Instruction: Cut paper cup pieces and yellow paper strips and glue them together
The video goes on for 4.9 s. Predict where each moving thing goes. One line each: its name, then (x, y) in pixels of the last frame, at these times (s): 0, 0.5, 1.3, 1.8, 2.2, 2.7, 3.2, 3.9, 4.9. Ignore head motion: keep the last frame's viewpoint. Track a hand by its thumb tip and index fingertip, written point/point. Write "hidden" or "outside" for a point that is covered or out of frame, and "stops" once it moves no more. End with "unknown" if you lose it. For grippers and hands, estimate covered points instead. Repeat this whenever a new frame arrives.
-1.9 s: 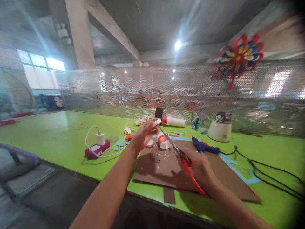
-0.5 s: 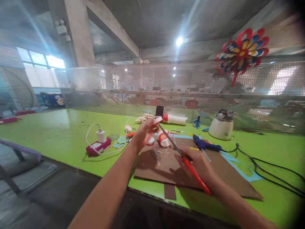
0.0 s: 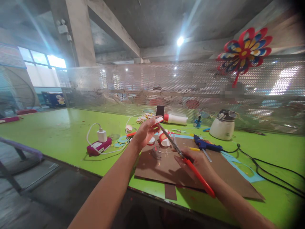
right hand: (177, 158)/(172, 152) (179, 158)/(176, 160) (181, 158)/(176, 159) (178, 156)/(174, 155) stops

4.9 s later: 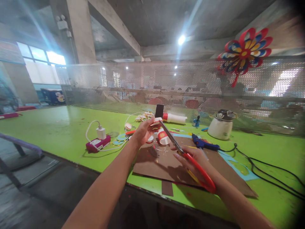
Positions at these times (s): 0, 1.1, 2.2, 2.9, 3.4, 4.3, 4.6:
left hand: (154, 118)/(159, 121) (154, 117)/(159, 121) (155, 118)/(159, 122) (156, 118)/(160, 123) (155, 118)/(161, 122) (152, 120)/(158, 118) (159, 124)/(160, 116)

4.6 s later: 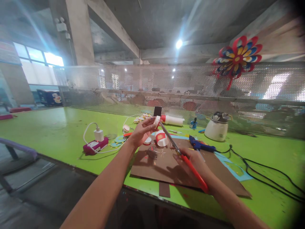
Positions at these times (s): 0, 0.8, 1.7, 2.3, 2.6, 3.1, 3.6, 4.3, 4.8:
scissors with red and yellow handles: (183, 156) (183, 156) (183, 156) (183, 156) (183, 156) (183, 156) (183, 156) (183, 161) (183, 163)
round white paper cup bottom piece: (157, 122) (158, 122) (159, 123) (159, 123) (159, 123) (159, 124) (154, 122) (151, 126) (151, 128)
left hand: (156, 126)/(158, 118) (158, 129)/(159, 118) (160, 129)/(161, 120) (160, 129)/(161, 120) (161, 129)/(161, 120) (161, 129)/(162, 121) (153, 122)/(156, 119) (148, 119)/(154, 128) (151, 123)/(156, 127)
right hand: (175, 157)/(171, 152) (176, 156)/(171, 151) (176, 154)/(172, 150) (178, 156)/(172, 152) (178, 156)/(174, 157) (181, 158)/(174, 156) (177, 157)/(171, 152) (175, 162)/(168, 157) (176, 161)/(168, 160)

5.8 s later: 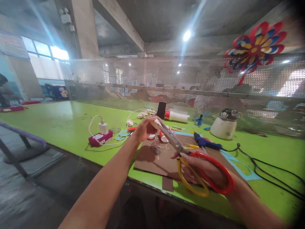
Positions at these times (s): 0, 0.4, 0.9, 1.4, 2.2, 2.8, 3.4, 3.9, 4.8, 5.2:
right hand: (182, 157)/(175, 159) (181, 156)/(174, 158) (180, 155)/(178, 166) (179, 157)/(174, 159) (179, 158)/(173, 156) (179, 157)/(172, 154) (178, 157)/(173, 156) (178, 158)/(172, 153) (179, 159)/(172, 155) (179, 158)/(172, 156)

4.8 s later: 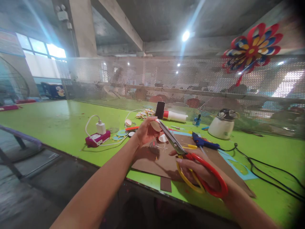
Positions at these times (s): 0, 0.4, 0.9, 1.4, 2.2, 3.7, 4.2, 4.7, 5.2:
scissors with red and yellow handles: (186, 158) (187, 158) (187, 159) (188, 159) (188, 159) (191, 155) (190, 156) (190, 156) (189, 152)
round white paper cup bottom piece: (156, 125) (156, 126) (155, 126) (154, 127) (156, 127) (154, 120) (158, 121) (160, 120) (160, 119)
left hand: (157, 118)/(160, 124) (157, 118)/(160, 124) (157, 119)/(158, 124) (157, 120)/(158, 124) (159, 119)/(159, 125) (152, 114)/(156, 118) (158, 120)/(162, 114) (161, 123)/(164, 115) (164, 125)/(163, 112)
right hand: (178, 159)/(170, 155) (177, 158)/(171, 156) (181, 161)/(172, 156) (180, 163)/(171, 158) (180, 161)/(171, 157) (181, 157)/(180, 165) (180, 158)/(173, 153) (179, 157)/(173, 150) (183, 152)/(179, 149)

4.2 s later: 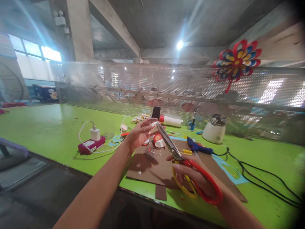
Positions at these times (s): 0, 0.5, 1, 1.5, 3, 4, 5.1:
scissors with red and yellow handles: (184, 163) (184, 163) (184, 158) (182, 160) (179, 157) stops
round white paper cup bottom piece: (153, 128) (156, 126) (155, 125) (157, 125) (157, 125) (158, 125) (159, 126)
left hand: (153, 127)/(157, 120) (156, 129)/(159, 122) (159, 131)/(158, 119) (160, 134)/(161, 118) (158, 131)/(160, 119) (162, 132)/(162, 118) (161, 132)/(164, 118)
right hand: (175, 165)/(168, 160) (174, 164)/(168, 157) (178, 158)/(174, 155) (179, 159)/(172, 152) (183, 161)/(177, 148) stops

